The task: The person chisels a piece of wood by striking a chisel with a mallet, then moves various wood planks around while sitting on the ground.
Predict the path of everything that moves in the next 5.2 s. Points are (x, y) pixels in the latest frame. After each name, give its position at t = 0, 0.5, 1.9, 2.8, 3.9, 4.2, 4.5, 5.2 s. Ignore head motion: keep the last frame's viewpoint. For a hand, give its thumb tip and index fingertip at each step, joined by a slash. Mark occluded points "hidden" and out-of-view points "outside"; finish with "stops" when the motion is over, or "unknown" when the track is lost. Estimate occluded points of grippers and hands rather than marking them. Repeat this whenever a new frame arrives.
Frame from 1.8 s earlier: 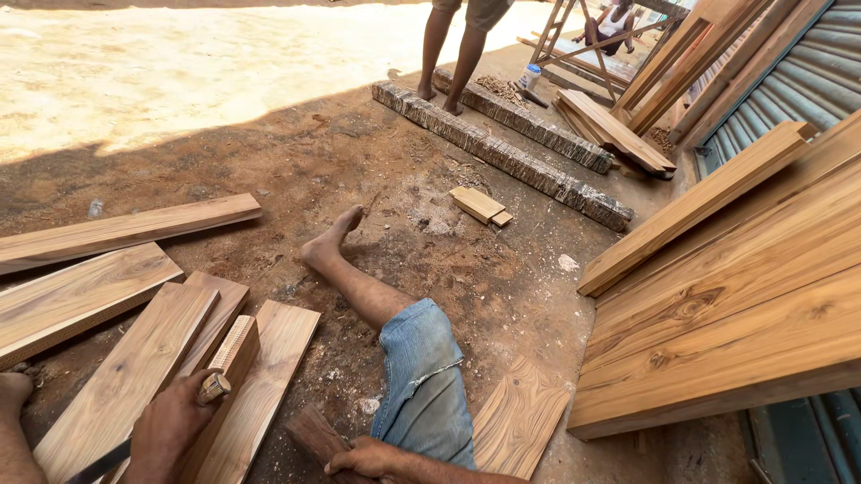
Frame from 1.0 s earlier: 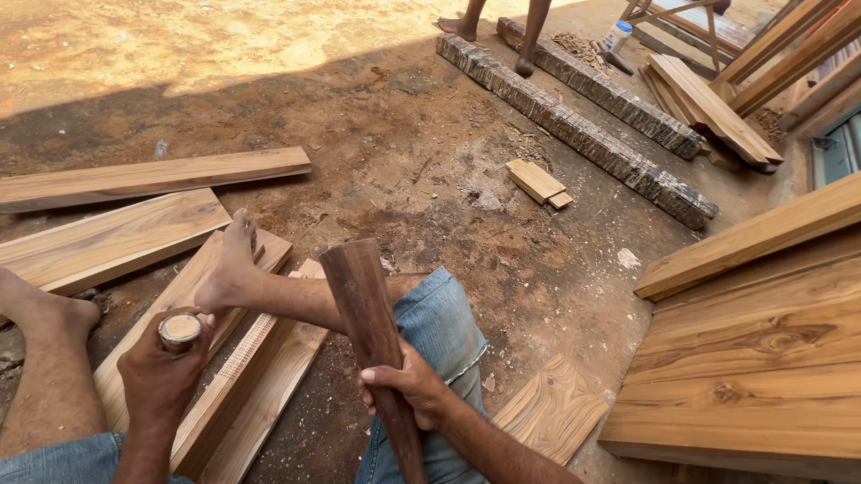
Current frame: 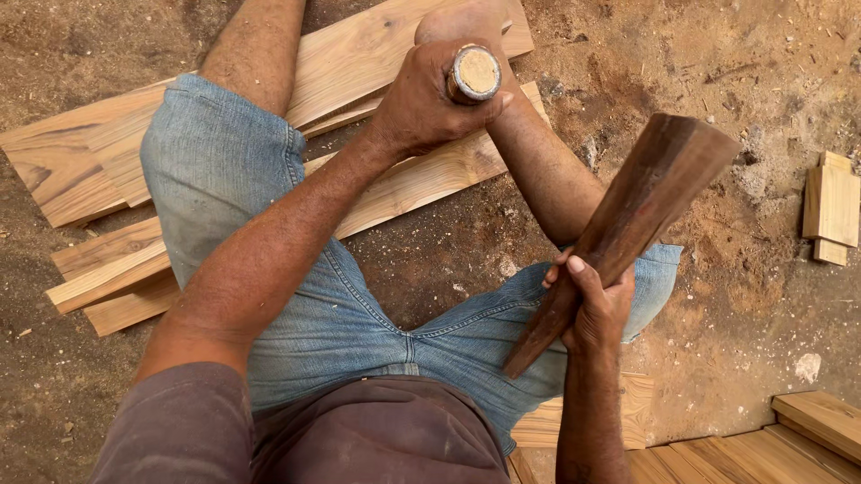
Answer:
wooden-handled chisel: (467, 81) (444, 77) (440, 87) (465, 118) (414, 70) (438, 98) (422, 89) (425, 84)
dark wooden mallet: (619, 235) (746, 336) (567, 134) (816, 239) (666, 135) (835, 188) (555, 133) (645, 127)
left hand: (506, 101)/(495, 82) (485, 101)/(471, 88) (473, 101)/(462, 89) (478, 132)/(475, 105) (457, 99)/(452, 81) (468, 127)/(463, 99) (452, 104)/(445, 88) (459, 106)/(455, 86)
right hand: (574, 260)/(591, 240) (754, 353)/outside (550, 218)/(607, 161) (756, 279)/(820, 225) (590, 211)/(627, 179) (781, 206)/outside (540, 209)/(587, 148) (568, 207)/(619, 167)

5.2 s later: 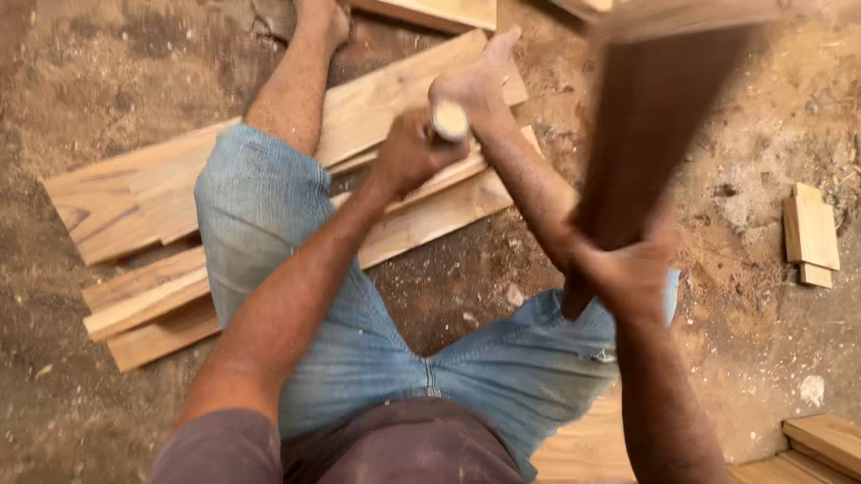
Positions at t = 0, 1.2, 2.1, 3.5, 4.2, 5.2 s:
wooden-handled chisel: (443, 129) (442, 153) (429, 139) (442, 173) (419, 141) (430, 160)
dark wooden mallet: (639, 161) (546, 165) (725, 244) (746, 271) (716, 232) (704, 225)
left hand: (473, 147)/(469, 130) (463, 169)/(458, 154) (465, 165)/(463, 147) (466, 181)/(455, 164) (454, 172)/(445, 159) (453, 180)/(443, 168)
right hand: (576, 233)/(619, 196) (534, 237)/(570, 177) (665, 255)/(702, 226) (689, 266)/(753, 223) (626, 266)/(665, 235) (609, 225)/(666, 153)

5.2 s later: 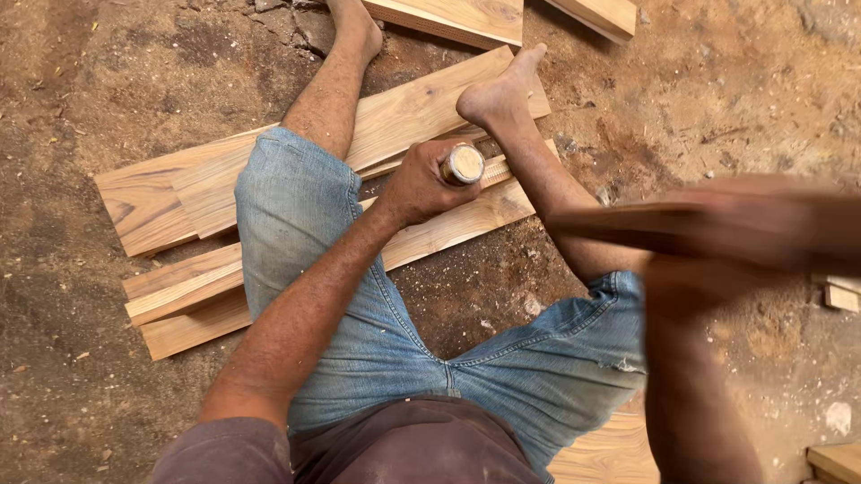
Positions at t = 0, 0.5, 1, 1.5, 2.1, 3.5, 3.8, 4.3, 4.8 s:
wooden-handled chisel: (457, 167) (398, 202) (396, 189) (391, 194) (411, 187) (423, 171) (414, 168) (437, 104) (471, 125)
dark wooden mallet: (733, 231) (471, 335) (446, 330) (436, 290) (471, 255) (491, 271) (491, 271) (472, 290) (697, 260)
left hand: (479, 186)/(470, 174) (427, 212)/(450, 195) (427, 205)/(455, 177) (404, 212)/(433, 184) (440, 203)/(459, 172) (448, 199)/(461, 169) (436, 203)/(453, 172) (485, 114)/(468, 88) (510, 137)/(499, 124)
right hand: (637, 230)/(694, 164) (477, 311)/(470, 316) (448, 320)/(441, 320) (441, 300)/(451, 285) (529, 20)/(500, 27) (524, 260)/(540, 236) (503, 268)/(516, 244) (465, 287)/(453, 284) (634, 291)/(651, 272)

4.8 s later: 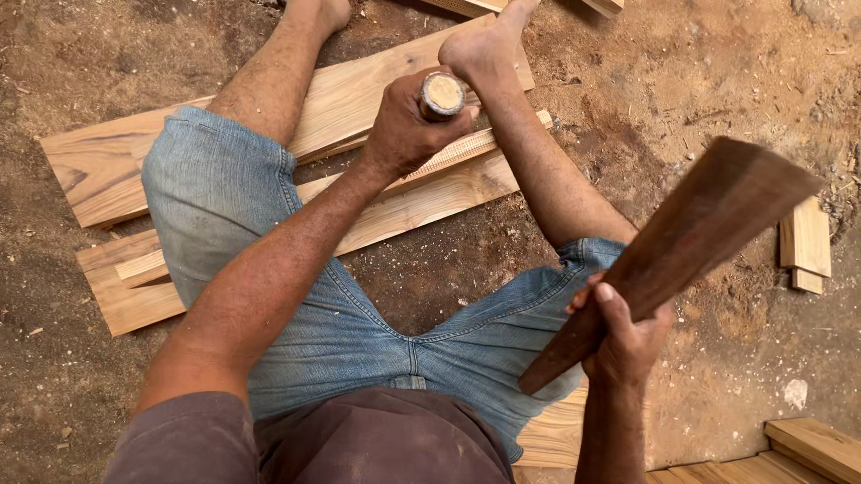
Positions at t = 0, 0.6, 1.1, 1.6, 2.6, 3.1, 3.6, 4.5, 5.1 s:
wooden-handled chisel: (436, 104) (480, 122) (453, 113) (463, 136) (436, 123) (445, 122) (452, 126) (445, 135) (437, 127)
dark wooden mallet: (666, 255) (748, 408) (791, 263) (772, 275) (568, 149) (677, 148) (751, 186) (535, 146) (762, 292)
left hand: (477, 119)/(466, 104) (506, 139)/(497, 120) (482, 139)/(476, 113) (486, 148)/(483, 117) (466, 135)/(457, 119) (470, 143)/(462, 121) (475, 146)/(469, 114) (462, 155)/(457, 132) (464, 147)/(458, 125)
right hand: (602, 285)/(621, 266) (797, 413)/outside (447, 58)/(476, 5) (467, 26)/outside (554, 216)/(592, 177) (579, 206)/(640, 147) (744, 216)/(834, 174) (531, 214)/(561, 144) (816, 323)/(834, 307)

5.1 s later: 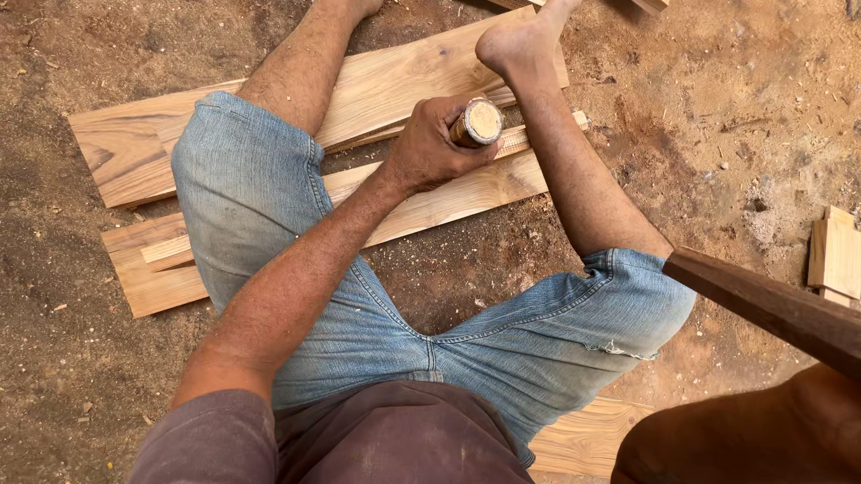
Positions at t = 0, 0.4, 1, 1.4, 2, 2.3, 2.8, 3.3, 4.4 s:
wooden-handled chisel: (472, 128) (460, 119) (467, 127) (462, 118) (455, 133) (468, 148) (439, 106) (447, 130) (446, 124)
dark wooden mallet: (807, 323) (805, 314) (832, 281) (586, 167) (537, 156) (844, 301) (640, 183) (559, 169) (728, 230)
left hand: (500, 151)/(493, 127) (492, 149)/(487, 130) (493, 152)/(491, 125) (485, 139)/(481, 122) (484, 151)/(482, 135) (487, 162)/(486, 139) (479, 137)/(473, 118) (475, 150)/(469, 127) (476, 162)/(473, 143)
right hand: outside outside (842, 298)/outside (563, 235)/(621, 174) (538, 234)/(572, 176) (834, 282)/outside (569, 255)/(620, 217) (534, 233)/(581, 173) (693, 213)/(860, 159)

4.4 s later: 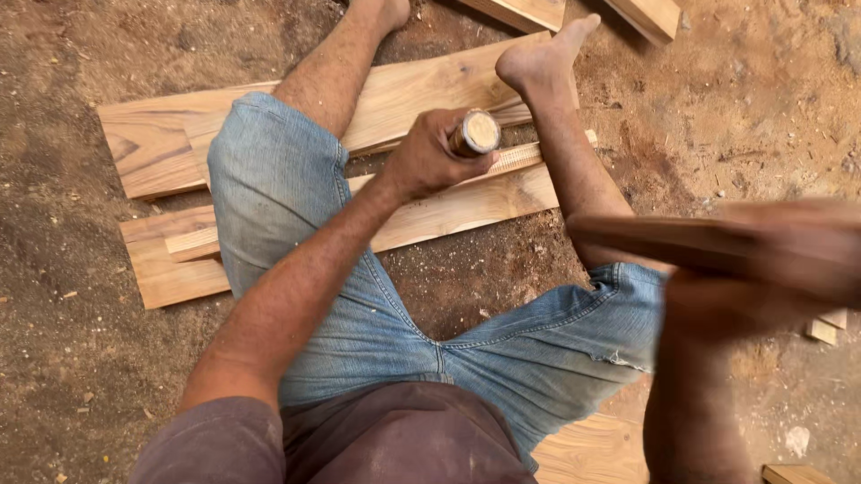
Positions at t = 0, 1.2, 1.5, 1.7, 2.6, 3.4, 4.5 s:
wooden-handled chisel: (470, 137) (469, 150) (459, 148) (457, 143) (403, 162) (510, 128) (534, 142)
dark wooden mallet: (740, 249) (811, 275) (574, 192) (765, 264) (532, 284) (555, 306) (835, 374)
left hand: (496, 174)/(494, 156) (493, 178)/(487, 158) (485, 170)/(480, 148) (485, 173)/(481, 154) (434, 184)/(459, 173) (525, 151)/(527, 124) (552, 177)/(555, 153)
right hand: (708, 231)/outside (766, 266)/(844, 240) (545, 243)/(586, 206) (692, 266)/(717, 246) (505, 299)/(517, 281) (547, 293)/(540, 289) (854, 380)/outside

